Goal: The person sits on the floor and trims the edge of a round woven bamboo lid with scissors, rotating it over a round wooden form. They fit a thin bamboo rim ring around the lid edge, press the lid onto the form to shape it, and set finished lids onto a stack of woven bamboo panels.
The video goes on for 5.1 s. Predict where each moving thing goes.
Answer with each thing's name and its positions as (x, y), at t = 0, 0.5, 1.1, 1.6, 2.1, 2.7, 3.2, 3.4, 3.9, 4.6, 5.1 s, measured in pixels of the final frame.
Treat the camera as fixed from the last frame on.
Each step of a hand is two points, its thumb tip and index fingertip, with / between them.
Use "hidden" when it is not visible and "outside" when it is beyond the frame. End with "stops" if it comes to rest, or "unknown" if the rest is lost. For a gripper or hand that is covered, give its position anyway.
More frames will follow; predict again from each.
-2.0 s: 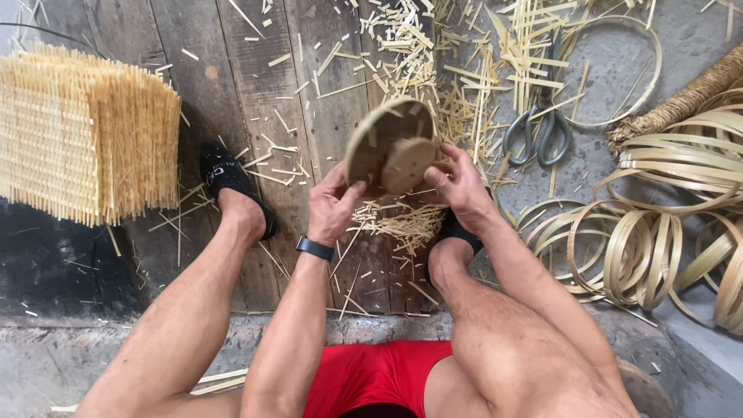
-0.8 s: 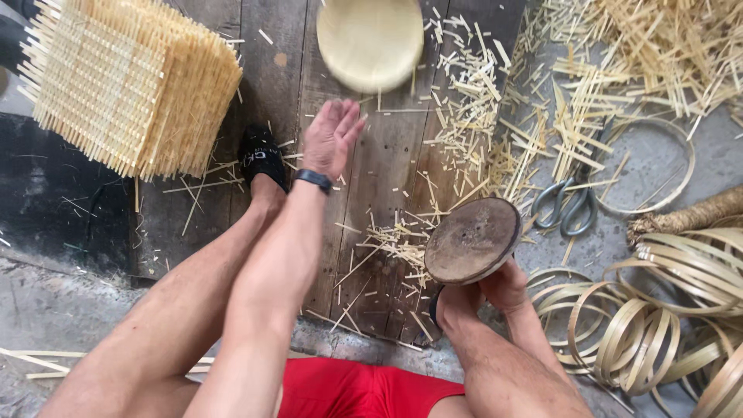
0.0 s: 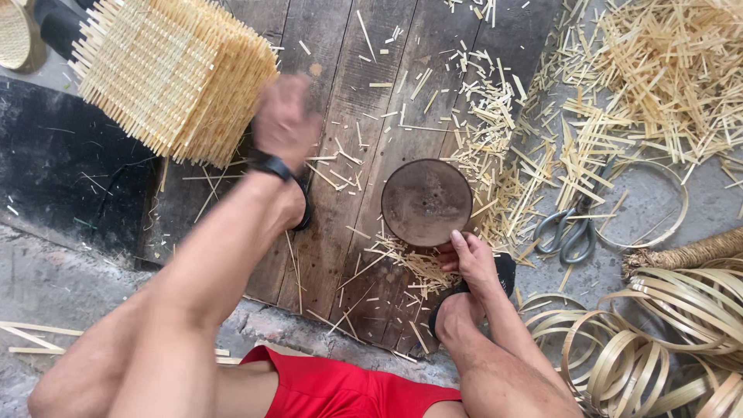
woven bamboo panel: (145, 72) (143, 58) (129, 63) (140, 66) (372, 103) (424, 198) stops
thin bamboo rim ring: (639, 204) (639, 204) (639, 204) (639, 204) (639, 204) (639, 204) (639, 204) (631, 214) (589, 237) (455, 310) (435, 240)
left hand: (310, 115)/(306, 85) (188, 109)/(149, 74) (183, 129)/(173, 134) (192, 132)/(163, 95) (330, 170)/(354, 147) (377, 193)/(371, 186) (361, 190)/(343, 171) (336, 176)/(316, 157) (450, 153)/(441, 116) (469, 149)/(468, 202) (427, 112)/(440, 157)
right hand: (454, 234)/(445, 240) (455, 237)/(444, 242) (446, 234)/(436, 238) (453, 233)/(443, 237) (489, 216)/(471, 210) (456, 213)/(462, 207) (568, 231)/(582, 224) (597, 246)/(605, 239) (596, 247)/(590, 241) (471, 219)/(478, 208) (453, 150)/(462, 139)

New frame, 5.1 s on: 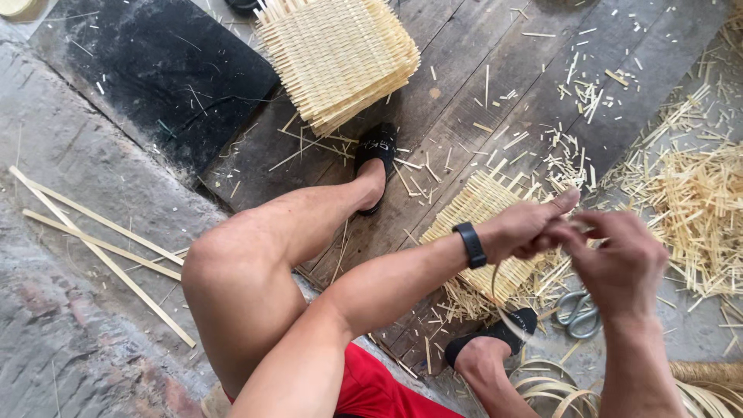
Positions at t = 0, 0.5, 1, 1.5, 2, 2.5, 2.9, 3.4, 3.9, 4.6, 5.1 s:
woven bamboo panel: (488, 236) (488, 236) (488, 236) (488, 236) (488, 236) (488, 236) (488, 236) (498, 258) (500, 260) (490, 258) (486, 259)
thin bamboo rim ring: (548, 282) (525, 258) (519, 250) (491, 252) (480, 254) (480, 252) (481, 253) (487, 259) (489, 262) (484, 259) (479, 258)
left hand: (562, 184)/(554, 222) (516, 189)/(510, 204) (489, 176)/(474, 193) (467, 208)/(465, 206) (447, 224)/(445, 216) (448, 223)/(447, 214) (449, 228)/(447, 219) (485, 222)/(491, 214) (506, 230)/(511, 224) (506, 227)/(495, 227) (500, 235)/(495, 221)
right hand: (571, 221)/(581, 216) (619, 241)/(588, 254) (598, 259)/(577, 287) (531, 271)/(536, 269) (517, 276)/(523, 269) (516, 274)/(522, 270) (518, 271)/(523, 269) (456, 283)/(484, 241) (438, 281)/(462, 246) (506, 234)/(512, 232) (582, 250)/(564, 254)

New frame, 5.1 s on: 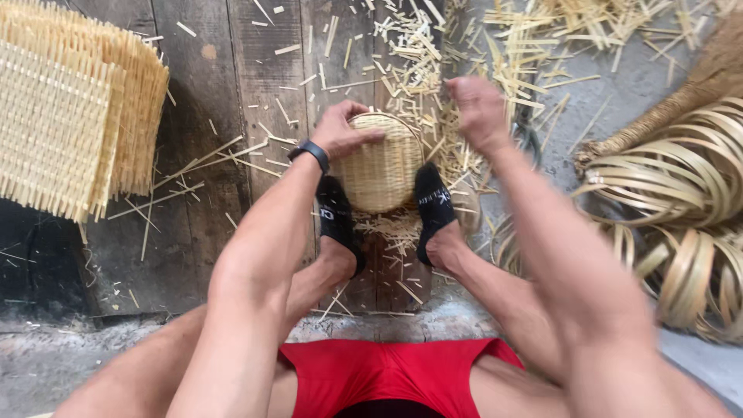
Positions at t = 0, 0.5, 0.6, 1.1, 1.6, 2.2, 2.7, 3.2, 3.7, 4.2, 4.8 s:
round wooden form with knob: hidden (377, 151) (373, 155) (385, 145) (383, 151) (391, 153) (394, 157) (389, 157) (389, 154) (390, 156) (386, 162)
woven bamboo panel: (378, 163) (387, 148) (382, 154) (386, 145) (384, 150) (391, 153) (394, 157) (390, 156) (389, 153) (389, 155) (386, 161)
thin bamboo rim ring: (377, 163) (377, 156) (376, 157) (385, 148) (383, 152) (390, 156) (390, 158) (388, 158) (388, 156) (387, 158) (385, 161)
large metal scissors: (518, 122) (518, 122) (518, 122) (521, 142) (435, 168) (450, 147) (444, 141) (450, 141) stops
left hand: (380, 123)/(370, 111) (380, 194)/(386, 187) (385, 211)/(383, 197) (407, 178)/(396, 120) (400, 180)/(378, 117) (412, 178)/(393, 125) (405, 184)/(401, 127) (402, 190)/(399, 130) (411, 178)/(365, 127) (411, 180)/(371, 125) (382, 200)/(400, 137)
right hand: (456, 81)/(447, 96) (510, 162)/(521, 153) (497, 157)/(518, 144) (501, 175)/(501, 161) (417, 187)/(429, 203) (463, 170)/(483, 158) (464, 156)/(482, 147) stops

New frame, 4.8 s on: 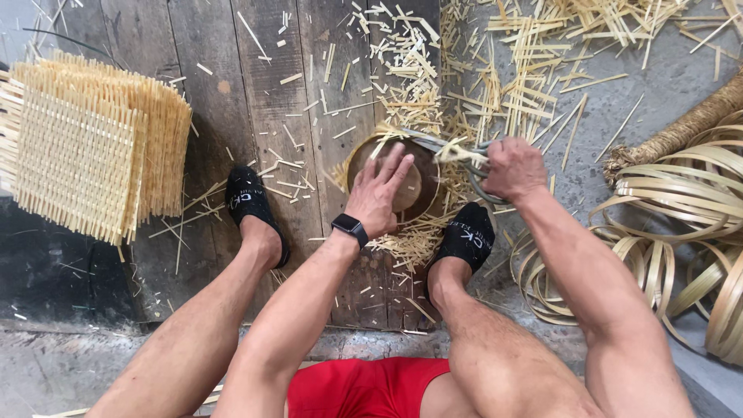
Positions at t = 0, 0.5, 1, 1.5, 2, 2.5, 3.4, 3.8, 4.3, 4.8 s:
thin bamboo rim ring: (394, 179) (397, 177) (395, 177) (399, 179) (399, 183) (398, 183) (393, 183) (393, 186) (396, 187) (407, 190)
large metal scissors: (462, 154) (472, 158) (468, 154) (460, 154) (457, 157) (453, 154) (501, 135) (518, 180) (528, 124) (525, 119)
left hand: (394, 216)/(407, 154) (408, 213)/(406, 151) (419, 196)/(381, 143) (422, 203)/(401, 149) (407, 216)/(416, 160) (409, 215)/(409, 154) (407, 214)/(414, 163) (412, 210)/(407, 160) (387, 141)/(383, 140) (411, 142)/(406, 137)
right hand: (485, 164)/(499, 157) (492, 166)/(506, 158) (483, 170)/(505, 157) (482, 170)/(502, 155) (482, 171)/(497, 154) (476, 173)/(494, 152) (500, 173)/(522, 173) (517, 192)/(530, 181) (491, 162)/(516, 147) (443, 174)/(446, 175)

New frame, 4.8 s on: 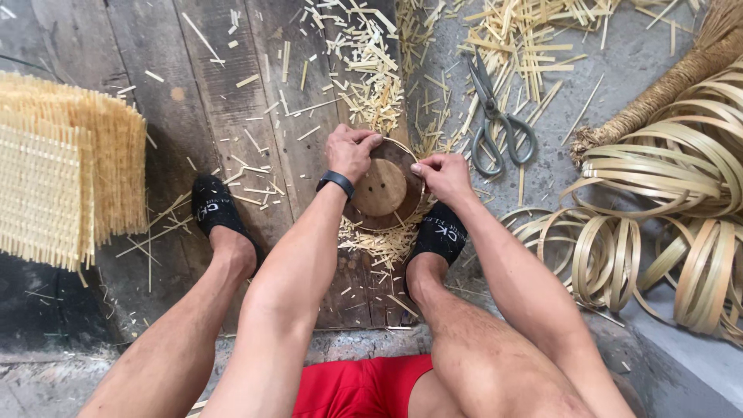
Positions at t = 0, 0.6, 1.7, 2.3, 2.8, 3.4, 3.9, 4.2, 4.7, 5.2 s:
round wooden form with knob: (378, 185) (375, 181) (386, 171) (437, 175) (382, 157) (347, 153) (347, 153) (347, 153) (347, 153) hidden
woven bamboo panel: (378, 185) (375, 181) (374, 158) (312, 108) hidden hidden hidden hidden hidden hidden
thin bamboo rim ring: (378, 185) (376, 181) (382, 154) (318, 108) hidden hidden hidden hidden hidden hidden
woven bamboo panel: (35, 194) (35, 194) (35, 194) (35, 194) (35, 194) outside (10, 149) (22, 149) (10, 79) (348, 158)
left hand: (379, 136)/(374, 131) (339, 173)/(336, 174) (366, 169)/(366, 147) (284, 135)/(279, 128) (342, 146)/(352, 147) (89, 170)/(35, 176) (134, 178)/(68, 150) (142, 186)/(67, 150) (113, 143)/(63, 90) (318, 177)/(295, 158)
right hand: (413, 166)/(417, 167) (414, 178)/(415, 178) (373, 194)/(401, 159) (458, 192)/(444, 166) (423, 160)/(402, 158) (419, 165)/(409, 168) (417, 160)/(409, 161) (420, 160)/(412, 160) (429, 149)/(412, 152) (397, 159)/(402, 150)

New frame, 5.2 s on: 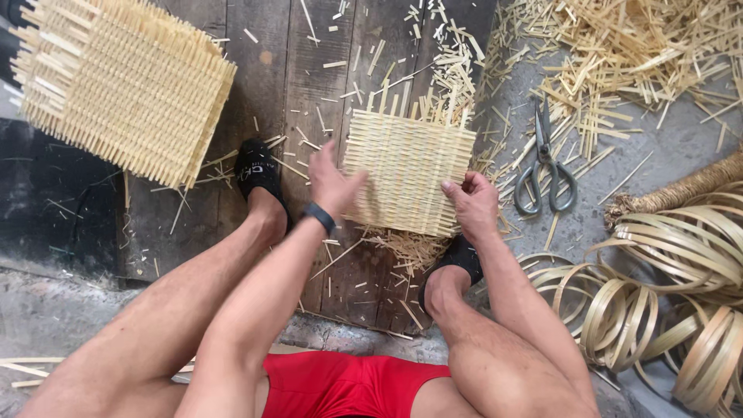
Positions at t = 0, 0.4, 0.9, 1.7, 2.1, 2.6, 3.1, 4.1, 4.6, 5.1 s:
thin bamboo rim ring: hidden hidden (554, 316) (717, 225) (637, 174) (513, 305) (472, 244) (419, 178) (417, 155) (408, 157)
thin bamboo rim ring: hidden hidden hidden (611, 207) (600, 156) (606, 166) stops
left hand: (367, 179)/(350, 155) (350, 180)/(343, 165) (283, 154)/(258, 140) (296, 140)/(271, 119) (353, 143)/(350, 123) (467, 129)/(492, 201) (424, 125)/(433, 178) (369, 111)/(348, 135) (338, 110)/(341, 144) (356, 138)/(354, 126)
right hand: (444, 184)/(451, 176) (457, 202)/(468, 193) (522, 319)/(545, 315) (600, 220)/(607, 218) (595, 205)/(593, 197) (490, 224)/(498, 208) (445, 165)/(455, 156) (515, 127)/(512, 177) (513, 130)/(498, 167) (464, 158)/(470, 150)

